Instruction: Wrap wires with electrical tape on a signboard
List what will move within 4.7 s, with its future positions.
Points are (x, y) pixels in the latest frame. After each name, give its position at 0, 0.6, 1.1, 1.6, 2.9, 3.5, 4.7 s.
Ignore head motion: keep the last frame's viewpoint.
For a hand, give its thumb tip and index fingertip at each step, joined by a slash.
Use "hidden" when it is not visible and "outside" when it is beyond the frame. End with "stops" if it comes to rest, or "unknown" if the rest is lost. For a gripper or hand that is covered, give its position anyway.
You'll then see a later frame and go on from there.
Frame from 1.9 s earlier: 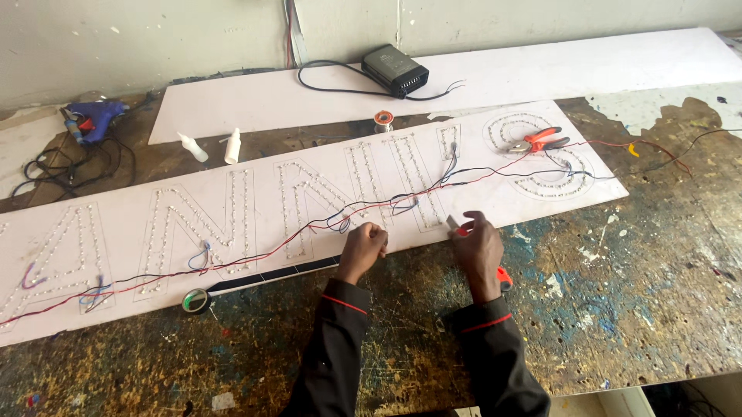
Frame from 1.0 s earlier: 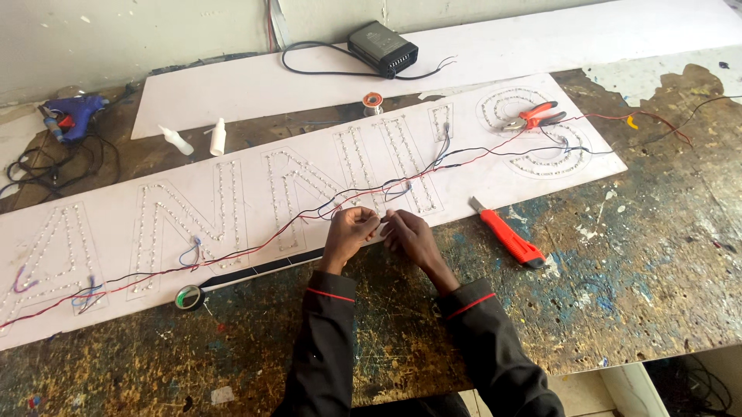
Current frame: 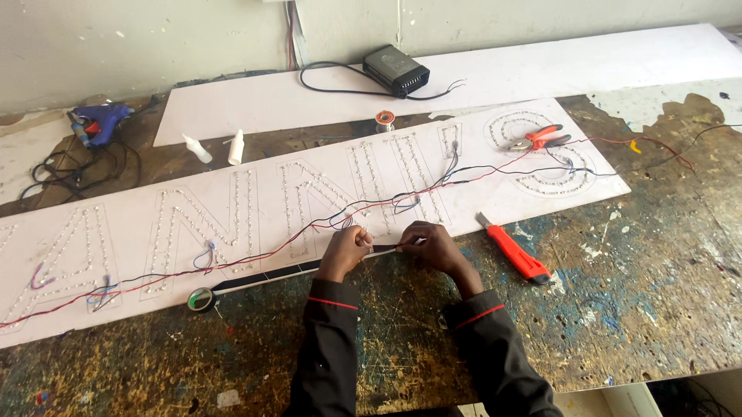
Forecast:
short piece of black electrical tape: (384, 249) (404, 218) (396, 218) (396, 222) (426, 189) (421, 193) (409, 209)
left hand: (368, 249)/(368, 244) (384, 238)/(382, 235) (388, 213)/(398, 219) (390, 215)/(393, 217) (397, 207)/(392, 205) (403, 209)/(399, 209) (395, 211)/(396, 214)
right hand: (398, 249)/(399, 243) (413, 225)/(413, 222) (403, 220)/(397, 226) (404, 224)/(394, 218) (425, 190)/(424, 191) (420, 195)/(415, 203) (405, 213)/(404, 215)

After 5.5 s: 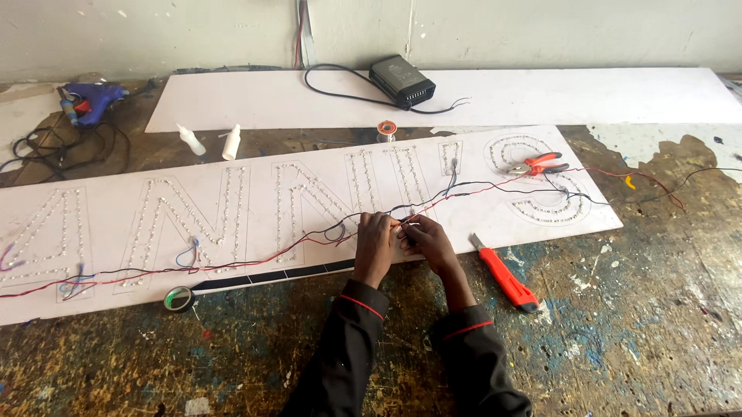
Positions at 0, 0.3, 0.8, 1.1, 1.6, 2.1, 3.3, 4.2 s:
right hand: (403, 226)/(402, 223) (403, 226)/(402, 223) (403, 229)/(400, 226) (404, 229)/(400, 225) (403, 229)/(399, 225) (403, 231)/(399, 237) (401, 228)/(398, 218) (411, 209)/(411, 212)

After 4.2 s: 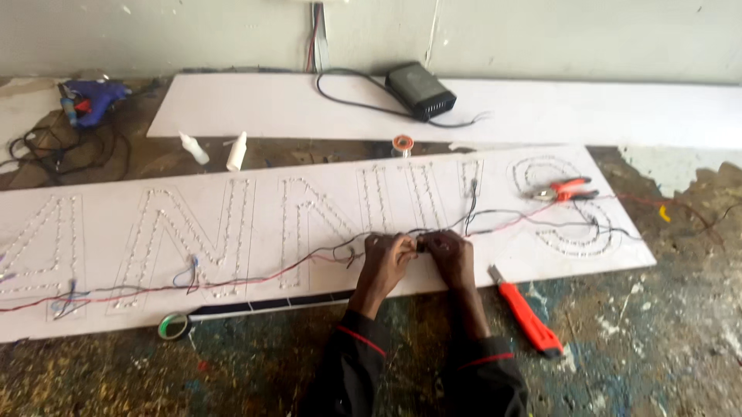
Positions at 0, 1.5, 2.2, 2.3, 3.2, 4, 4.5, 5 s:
right hand: (425, 236)/(425, 238) (423, 234)/(425, 232) (434, 260)/(417, 249) (428, 255)/(419, 248) (425, 232)/(426, 242) (426, 232)/(427, 235) (425, 233)/(430, 229) (437, 255)/(423, 242)

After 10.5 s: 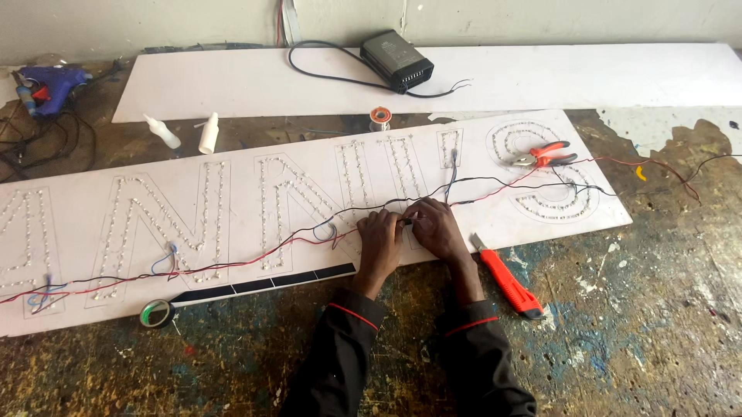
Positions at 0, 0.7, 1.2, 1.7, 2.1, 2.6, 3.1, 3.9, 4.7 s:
right hand: (415, 225)/(405, 216) (414, 219)/(410, 217) (405, 222)/(406, 214) (408, 216)/(406, 217) (407, 214)/(401, 208) (410, 210)/(412, 205) (410, 217)/(405, 214) stops

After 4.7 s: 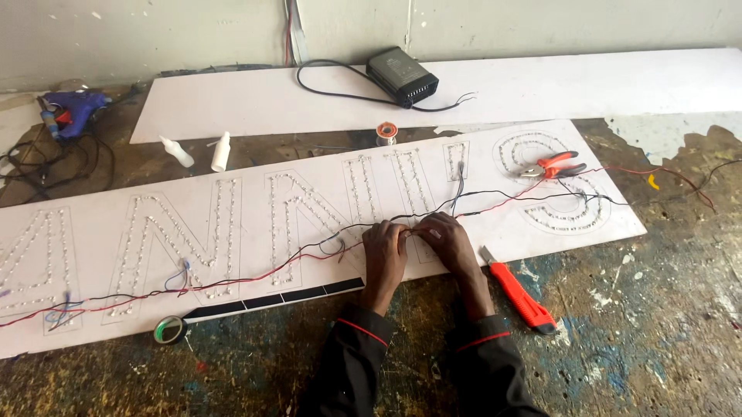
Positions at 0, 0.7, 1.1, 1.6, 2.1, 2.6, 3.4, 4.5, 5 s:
red and black wires: (355, 234) (354, 232) (352, 233) (342, 238) stops
left hand: (406, 233)/(407, 232) (408, 235)/(406, 232) (405, 239)/(406, 226) (395, 226)/(396, 219) (399, 229)/(401, 225) (398, 227)/(398, 223) (398, 227)/(398, 224) (396, 230)/(395, 224) (378, 223)/(388, 205)
right hand: (414, 231)/(416, 230) (413, 234)/(413, 230) (421, 233)/(415, 227) (413, 220)/(408, 215) (415, 223)/(414, 223) (410, 229)/(410, 222) (413, 224)/(415, 217) (410, 227)/(410, 224) (426, 224)/(411, 210)

